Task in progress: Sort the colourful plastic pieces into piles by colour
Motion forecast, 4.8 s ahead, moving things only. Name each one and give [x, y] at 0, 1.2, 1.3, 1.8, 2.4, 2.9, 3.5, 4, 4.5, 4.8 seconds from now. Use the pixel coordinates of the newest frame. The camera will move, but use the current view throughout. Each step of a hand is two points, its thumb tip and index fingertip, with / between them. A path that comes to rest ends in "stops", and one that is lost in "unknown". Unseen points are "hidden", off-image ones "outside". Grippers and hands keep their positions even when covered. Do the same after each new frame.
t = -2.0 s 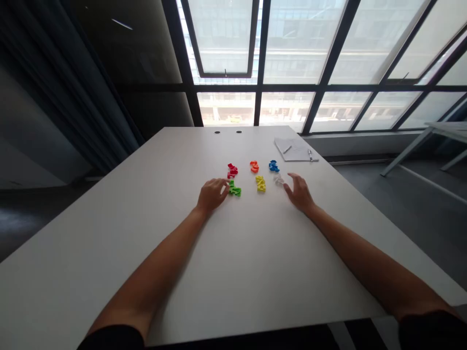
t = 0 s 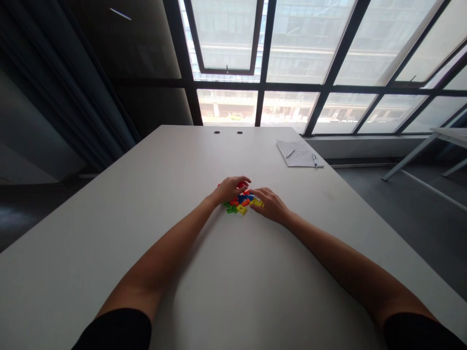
heap of colourful plastic pieces: [242, 201] [241, 201] [241, 201] [242, 213] [237, 214] [239, 222] [243, 211] [244, 211] [230, 216] [225, 216]
left hand: [247, 187]/[251, 183] [239, 200]/[235, 185] [238, 199]/[237, 191] [242, 207]/[242, 193] [240, 208]/[233, 184] [235, 208]/[231, 189] [241, 216]/[246, 212] [242, 219]/[240, 196] [252, 232]/[257, 210] [264, 222]/[269, 208]
right hand: [252, 204]/[248, 191] [250, 206]/[248, 187] [248, 217]/[248, 189] [245, 217]/[242, 199] [235, 203]/[234, 194] [238, 190]/[234, 184] [250, 200]/[246, 195] [249, 238]/[247, 198] [256, 204]/[254, 187] [268, 188]/[266, 186]

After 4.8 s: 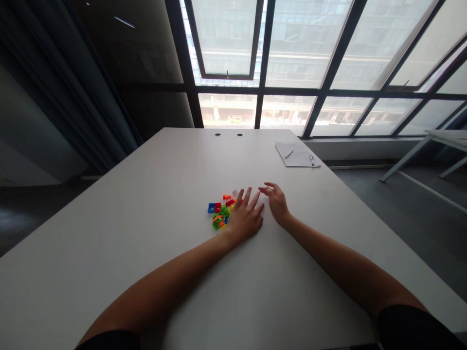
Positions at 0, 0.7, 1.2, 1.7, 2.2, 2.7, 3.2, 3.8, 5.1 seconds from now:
heap of colourful plastic pieces: [226, 212] [205, 210] [178, 199] [173, 194] stops
left hand: [263, 218]/[267, 205] [235, 207]/[238, 201] [205, 190]/[205, 182] [197, 182]/[197, 174] [200, 194]/[197, 179] [196, 195]/[177, 175] [196, 195]/[183, 176] [236, 216]/[241, 211] [242, 230]/[235, 205]
right hand: [267, 186]/[264, 184] [261, 193]/[259, 191] [261, 196]/[257, 194] [263, 196]/[258, 192] [260, 195]/[255, 194] [259, 196]/[255, 195] [262, 196]/[257, 192] [257, 196]/[256, 194] [248, 230]/[252, 204]

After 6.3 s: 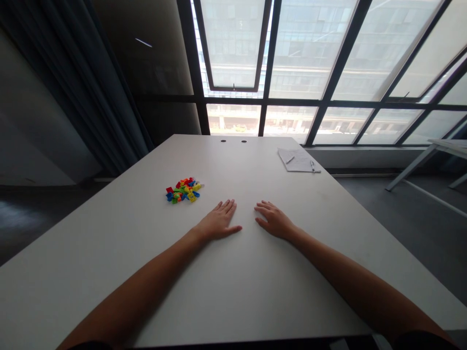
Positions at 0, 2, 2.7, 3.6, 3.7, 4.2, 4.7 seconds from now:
heap of colourful plastic pieces: [184, 191] [184, 191] [241, 224] [241, 228] stops
red plastic piece: hidden [241, 208] [241, 208] [241, 208] [241, 208] [236, 181] [231, 177]
left hand: [242, 228]/[238, 205] [188, 191]/[184, 189] [225, 210]/[226, 206] [228, 214]/[231, 211] stops
right hand: [256, 219]/[253, 209] [266, 204]/[262, 202] [261, 212]/[255, 210] [245, 205]/[241, 205] [242, 208]/[239, 208] [239, 179]/[239, 180] [233, 173]/[235, 173]

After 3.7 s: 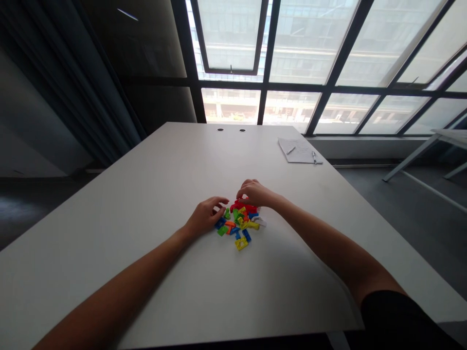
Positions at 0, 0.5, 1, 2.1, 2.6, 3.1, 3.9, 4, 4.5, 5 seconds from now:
red plastic piece: [239, 201] [234, 173] [229, 168] stops
red plastic piece: [233, 207] [233, 207] [233, 207] [234, 201] [233, 174] [231, 171] stops
red plastic piece: [251, 209] [251, 209] [251, 209] [251, 209] [251, 209] [251, 209] [251, 209] [251, 208] [243, 184] [230, 172]
right hand: [240, 201]/[238, 202] [237, 171]/[237, 172] [231, 164]/[233, 165] [239, 199]/[233, 199] [235, 173]/[235, 172] [238, 173]/[238, 171] [250, 215]/[251, 211] [251, 213]/[252, 211] [246, 182]/[245, 183] [232, 172]/[231, 174]

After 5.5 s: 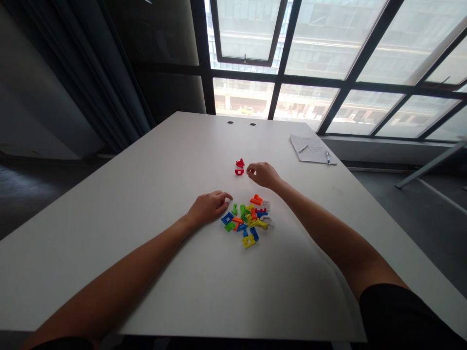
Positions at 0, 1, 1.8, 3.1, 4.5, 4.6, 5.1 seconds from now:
red plastic piece: [260, 211] [261, 210] [244, 162] stops
orange plastic piece: [257, 197] [257, 197] [257, 197] [257, 197] [263, 162] stops
right hand: [250, 172]/[247, 174] [269, 210]/[263, 213] [248, 165]/[243, 165] [258, 190]/[251, 193] [266, 161]/[265, 160] [266, 160]/[265, 160] [257, 194]/[255, 195]

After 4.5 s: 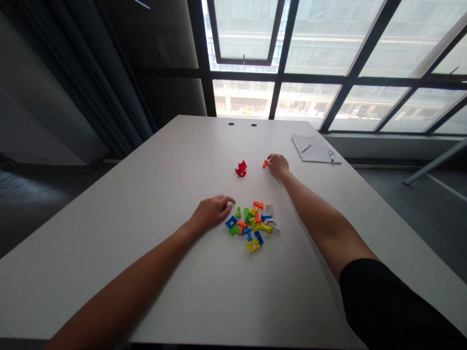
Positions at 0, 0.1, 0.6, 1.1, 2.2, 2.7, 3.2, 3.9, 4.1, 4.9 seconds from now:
orange plastic piece: [258, 205] [258, 205] [258, 205] [260, 200] [265, 167] stops
orange plastic piece: [257, 216] [257, 216] [257, 216] [257, 216] [257, 216] [257, 216] [260, 201] [274, 174] [274, 169] [270, 166]
right hand: [269, 162]/[268, 160] [268, 161]/[267, 160] [260, 197]/[258, 198] [263, 201]/[261, 200] [269, 174]/[267, 172] [259, 219]/[259, 211] [260, 207]/[260, 203] [273, 176]/[273, 173] [275, 171]/[273, 169] [258, 182]/[256, 182]

